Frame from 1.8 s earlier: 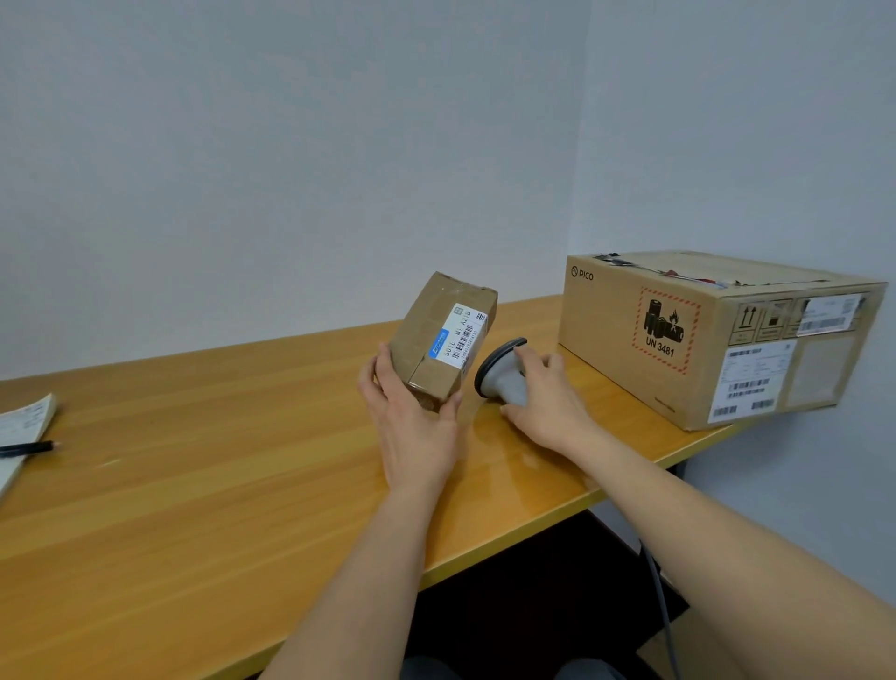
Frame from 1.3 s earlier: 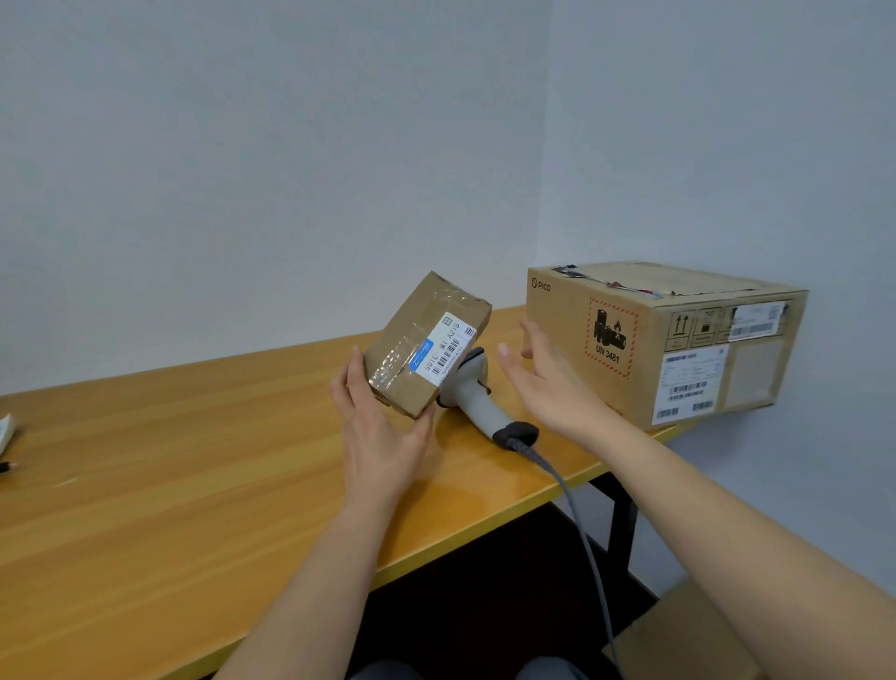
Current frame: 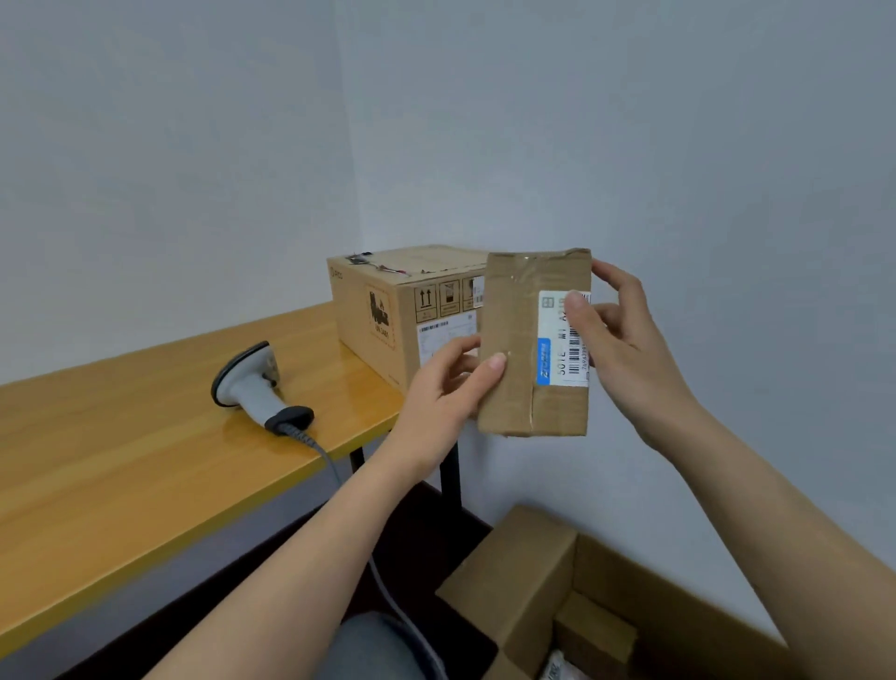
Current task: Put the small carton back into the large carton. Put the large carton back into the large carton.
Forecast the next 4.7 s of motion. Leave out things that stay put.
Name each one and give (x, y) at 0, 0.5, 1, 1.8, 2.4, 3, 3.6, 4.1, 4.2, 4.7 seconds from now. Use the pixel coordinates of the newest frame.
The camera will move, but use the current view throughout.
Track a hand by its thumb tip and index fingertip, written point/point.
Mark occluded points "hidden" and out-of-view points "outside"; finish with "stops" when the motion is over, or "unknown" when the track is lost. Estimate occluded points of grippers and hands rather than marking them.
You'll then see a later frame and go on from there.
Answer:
small brown carton with blue and white label: (535, 344) (591, 501) (596, 672) stops
large PICO cardboard carton: (413, 308) (413, 308) (413, 308) (413, 308) (413, 308) (424, 316) (428, 326) (432, 332) (428, 330) (461, 323)
left hand: (502, 356)/(501, 342) (571, 510)/(559, 485) (560, 536)/(561, 530) (525, 431)/(528, 421) (379, 331)/(376, 336) (376, 328)/(370, 324) (338, 332)/(348, 348) (370, 324)/(350, 332) stops
right hand: (571, 293)/(585, 257) (603, 481)/(602, 433) (628, 531)/(631, 492) (575, 407)/(572, 419) (476, 334)/(499, 314) (454, 268)/(457, 259) (448, 273)/(448, 279) (493, 262)/(504, 265) (497, 272)/(504, 272) (569, 311)/(583, 319)

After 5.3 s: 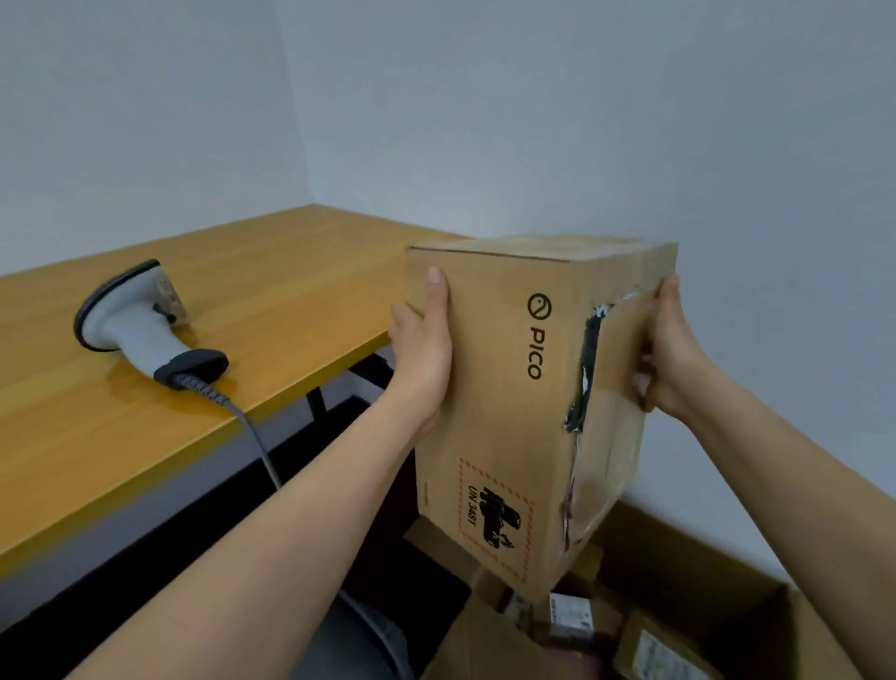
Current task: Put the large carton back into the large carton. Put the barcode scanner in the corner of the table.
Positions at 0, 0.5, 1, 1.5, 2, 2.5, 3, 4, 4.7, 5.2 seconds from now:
large PICO cardboard carton: (543, 400) (629, 477) (647, 580) (647, 580) (647, 580) hidden hidden hidden hidden hidden
gray corded barcode scanner: (143, 329) (143, 329) (143, 329) (143, 329) (143, 329) (143, 329) (145, 330) (339, 214) (340, 223) (333, 223)
left hand: (430, 266)/(416, 291) (514, 371)/(493, 385) (566, 416)/(575, 443) (532, 406)/(548, 411) (316, 275)/(343, 323) (3, 396)/outside (99, 413)/(73, 377) (241, 287)/(239, 287) (246, 273)/(246, 272) (244, 277)/(246, 278)
right hand: (672, 267)/(639, 306) (776, 384)/(720, 400) (720, 458)/(719, 482) (629, 408)/(627, 417) (431, 329)/(398, 316) (165, 358)/(186, 311) (143, 372)/(184, 327) (354, 240)/(358, 226) (356, 239)/(364, 227) (345, 241)/(365, 233)

